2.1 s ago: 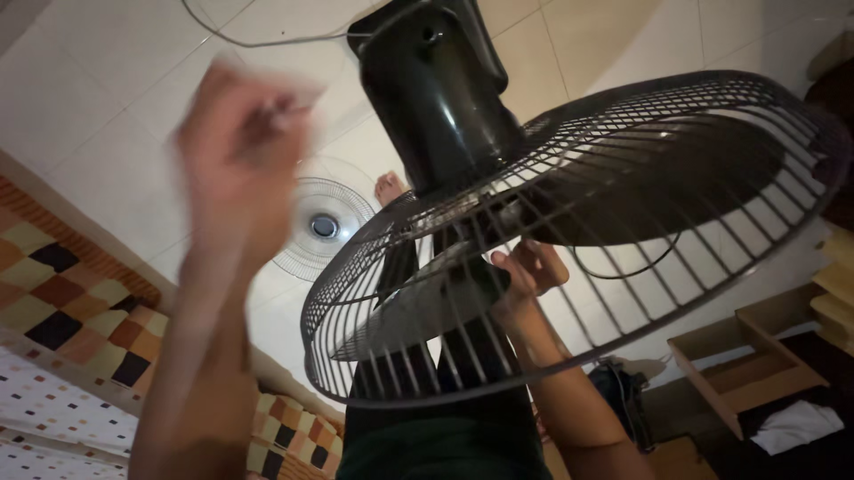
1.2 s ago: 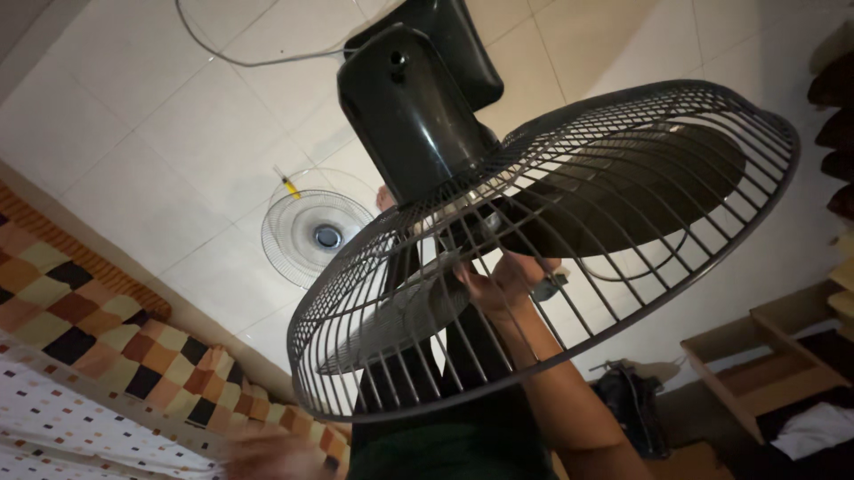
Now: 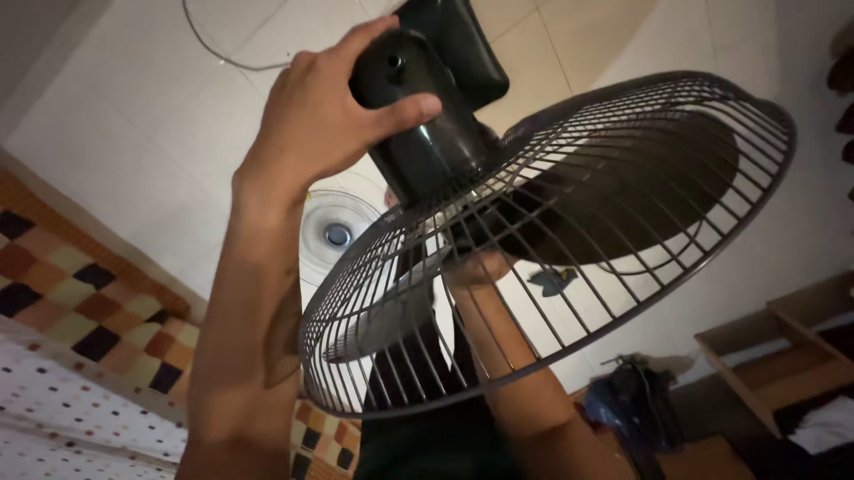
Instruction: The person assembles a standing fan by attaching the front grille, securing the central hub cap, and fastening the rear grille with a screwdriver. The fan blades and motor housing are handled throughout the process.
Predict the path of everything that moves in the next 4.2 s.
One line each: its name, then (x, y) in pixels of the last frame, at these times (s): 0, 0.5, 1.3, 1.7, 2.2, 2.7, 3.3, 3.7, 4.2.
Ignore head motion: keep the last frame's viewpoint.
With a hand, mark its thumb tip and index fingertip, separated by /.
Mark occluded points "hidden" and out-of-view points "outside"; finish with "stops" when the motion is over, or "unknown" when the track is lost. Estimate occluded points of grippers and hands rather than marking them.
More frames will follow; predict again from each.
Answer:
black standing fan: (434, 153) (440, 159) (452, 53) (452, 53) (452, 53) (421, 55) (474, 27) (483, 29) (499, 36)
black three-blade fan propeller: (487, 233) (487, 238) (611, 132) stops
translucent white hub cap: hidden hidden outside (288, 321) (608, 299) (641, 238) (565, 163) (579, 152) (543, 137)
left hand: (430, 119)/(390, 33) (440, 127)/(393, 37) outside outside (359, 319)/(310, 299) (306, 8)/outside outside outside outside
right hand: (509, 242)/(480, 200) (508, 233)/(488, 200) (547, 274)/(537, 274) (471, 450)/(446, 389) (654, 312)/(598, 272) (674, 253)/(644, 274) (542, 183)/(591, 149) (550, 170)/(603, 146) (556, 140)/(564, 122)

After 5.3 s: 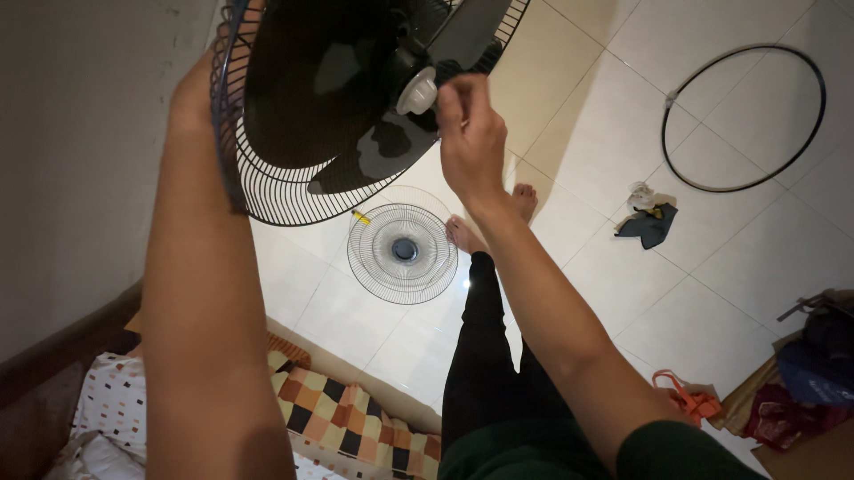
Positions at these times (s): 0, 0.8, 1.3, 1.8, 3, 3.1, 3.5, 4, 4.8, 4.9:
black standing fan: (360, 53) (360, 44) (351, 37) (348, 50) (329, 47) stops
black three-blade fan propeller: (390, 73) (390, 73) (390, 73) (390, 73) (390, 73) (390, 73) (353, 65) (357, 59) (354, 33) (344, 32)
translucent white hub cap: (418, 92) (410, 82) (404, 79) (410, 91) (396, 81) (390, 78) (379, 82) (385, 76) (397, 80) (393, 83)
left hand: outside outside (262, 1)/outside outside outside outside (359, 147)/(304, 100) (341, 113)/(334, 96) (351, 96)/(340, 91) (333, 82)/(315, 68)
right hand: (443, 86)/(444, 88) (421, 84)/(426, 110) (420, 77)/(417, 105) (429, 83)/(421, 98) (390, 107)/(412, 67) (391, 106)/(412, 68) (383, 108)/(397, 69) (386, 104)/(407, 67) (401, 108)/(426, 87) (391, 97)/(416, 73)

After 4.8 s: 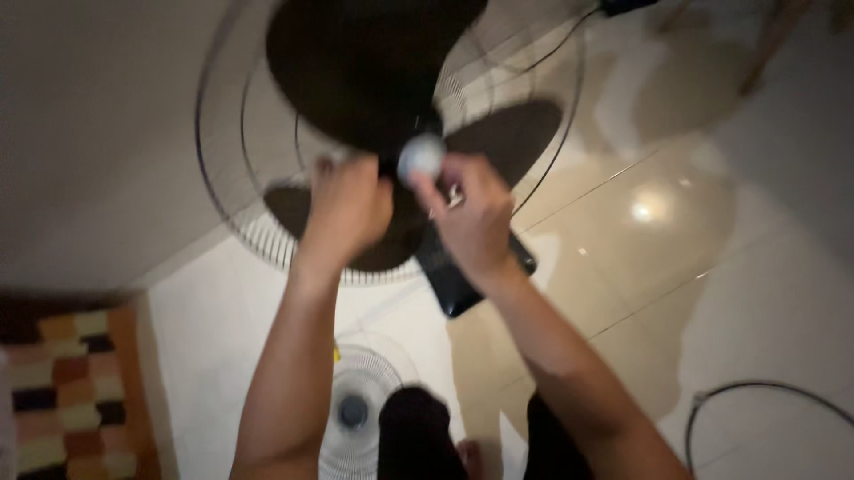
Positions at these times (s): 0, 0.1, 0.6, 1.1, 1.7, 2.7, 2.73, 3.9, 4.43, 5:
black three-blade fan propeller: (407, 140) (400, 133) (385, 115) (403, 158) (403, 160) (404, 155) (404, 156) (353, 152) (361, 143) (352, 142)
translucent white hub cap: (420, 159) (416, 152) (399, 132) (415, 178) (415, 176) (416, 171) (416, 171) (367, 175) (369, 174) (357, 173)
left hand: (381, 188)/(376, 184) (374, 166)/(368, 155) (367, 145)/(363, 136) (393, 193)/(383, 210) (392, 184)/(382, 208) (393, 178)/(383, 196) (392, 180)/(383, 195) (342, 171)/(353, 170) (340, 160)/(350, 162) (340, 163)/(349, 154)
right hand: (413, 184)/(440, 177) (410, 162)/(436, 154) (395, 144)/(423, 129) (404, 199)/(433, 172) (409, 198)/(433, 167) (410, 187)/(429, 163) (411, 188)/(428, 163) (395, 190)/(364, 189) (381, 196)/(369, 170) (391, 196)/(362, 194)

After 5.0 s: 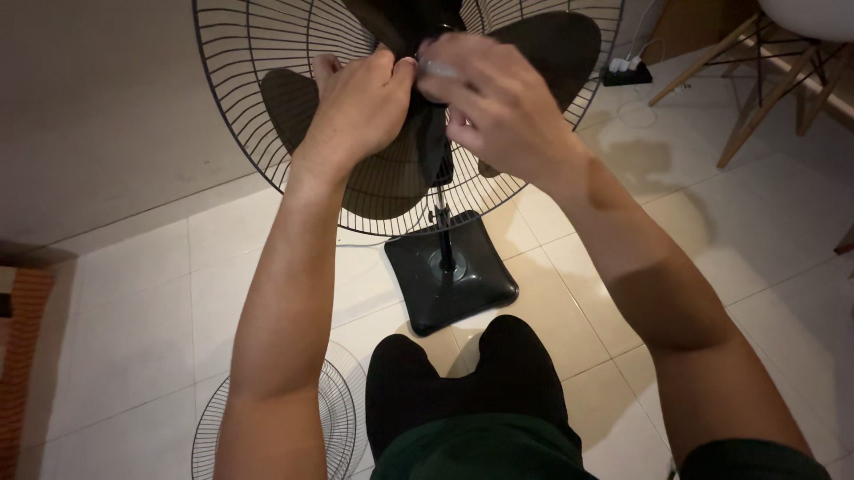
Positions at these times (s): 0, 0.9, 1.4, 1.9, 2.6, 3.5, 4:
left hand: (400, 75)/(406, 77) (392, 63)/(400, 69) (396, 67)/(403, 73) (395, 64)/(402, 70) (393, 71)/(400, 85) (403, 65)/(393, 96) (405, 66)/(381, 103)
right hand: (453, 110)/(434, 85) (444, 112)/(421, 89) (435, 93)/(447, 58) (450, 108)/(427, 81) (434, 103)/(444, 45) (433, 97)/(443, 46) (429, 93)/(446, 55)

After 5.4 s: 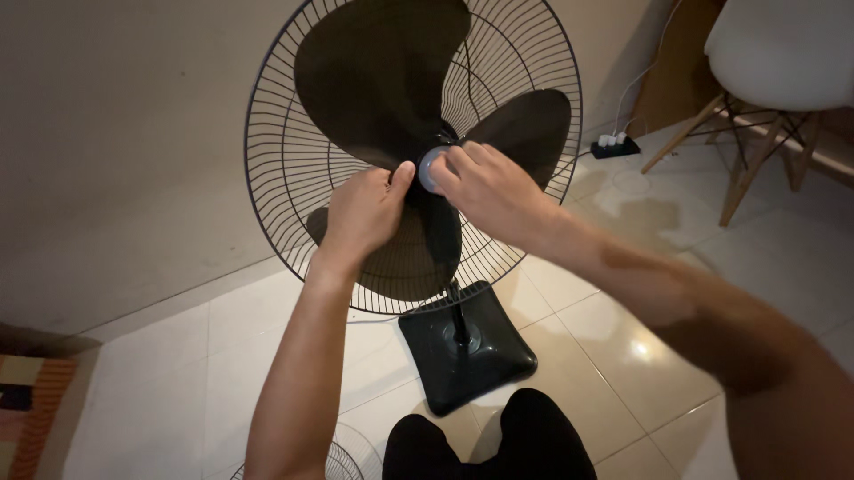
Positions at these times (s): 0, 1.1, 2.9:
black three-blade fan propeller: (420, 153) (427, 153) (438, 188)
right hand: (455, 188)/(443, 168) (466, 228)/(459, 171) outside

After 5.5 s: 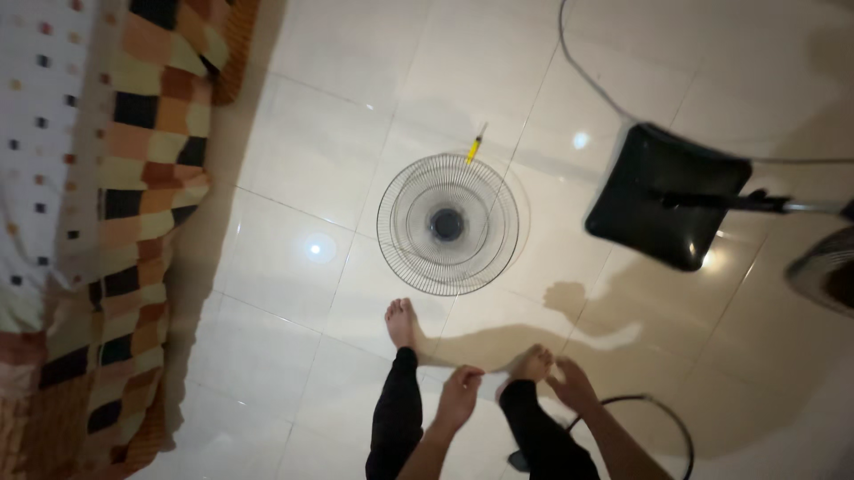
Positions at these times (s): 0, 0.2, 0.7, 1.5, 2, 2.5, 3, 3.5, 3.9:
round wire front grille: (447, 224) (447, 224) (454, 202) (448, 210) (621, 321) outside hidden hidden outside
left hand: (477, 379)/(480, 376) (471, 390)/(471, 385) (463, 376)/(461, 371) (438, 365)/(444, 366) (401, 361)/(417, 352) (554, 277)/(551, 224) unknown
right hand: (529, 363)/(542, 339) (483, 313)/(488, 275) (473, 286)/(472, 282) (476, 302)/(462, 288) (652, 315)/(646, 306) unknown

